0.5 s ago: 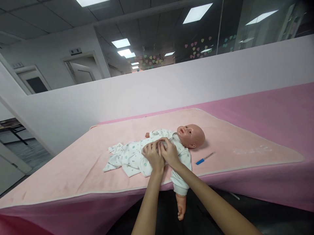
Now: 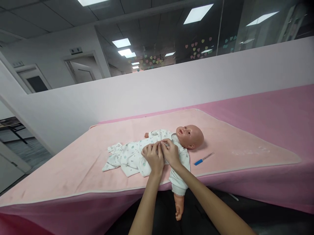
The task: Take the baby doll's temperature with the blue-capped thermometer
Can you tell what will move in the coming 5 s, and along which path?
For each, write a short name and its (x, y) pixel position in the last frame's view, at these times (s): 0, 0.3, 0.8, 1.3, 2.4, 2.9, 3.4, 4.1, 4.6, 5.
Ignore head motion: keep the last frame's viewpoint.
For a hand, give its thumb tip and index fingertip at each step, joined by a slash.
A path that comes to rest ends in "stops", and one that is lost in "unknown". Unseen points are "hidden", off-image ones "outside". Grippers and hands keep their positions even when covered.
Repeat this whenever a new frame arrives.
blue-capped thermometer: (204, 159) (204, 159) (204, 159) (204, 159) (202, 156) (168, 131) hidden hidden hidden hidden
left hand: (158, 145)/(160, 142) (150, 152)/(153, 150) (148, 154)/(148, 148) (148, 155)/(149, 152) (154, 130)/(152, 136) (158, 123)/(161, 122) (150, 136)/(156, 128) (167, 148)/(161, 148) (157, 131)/(154, 135) (156, 133)/(154, 136)
right hand: (163, 143)/(160, 143) (163, 144)/(162, 144) (152, 154)/(149, 149) (152, 152)/(153, 153) (217, 153)/(213, 155) (176, 128)/(172, 127) (167, 127)/(166, 129) (180, 145)/(177, 145) (190, 123)/(187, 124) unknown

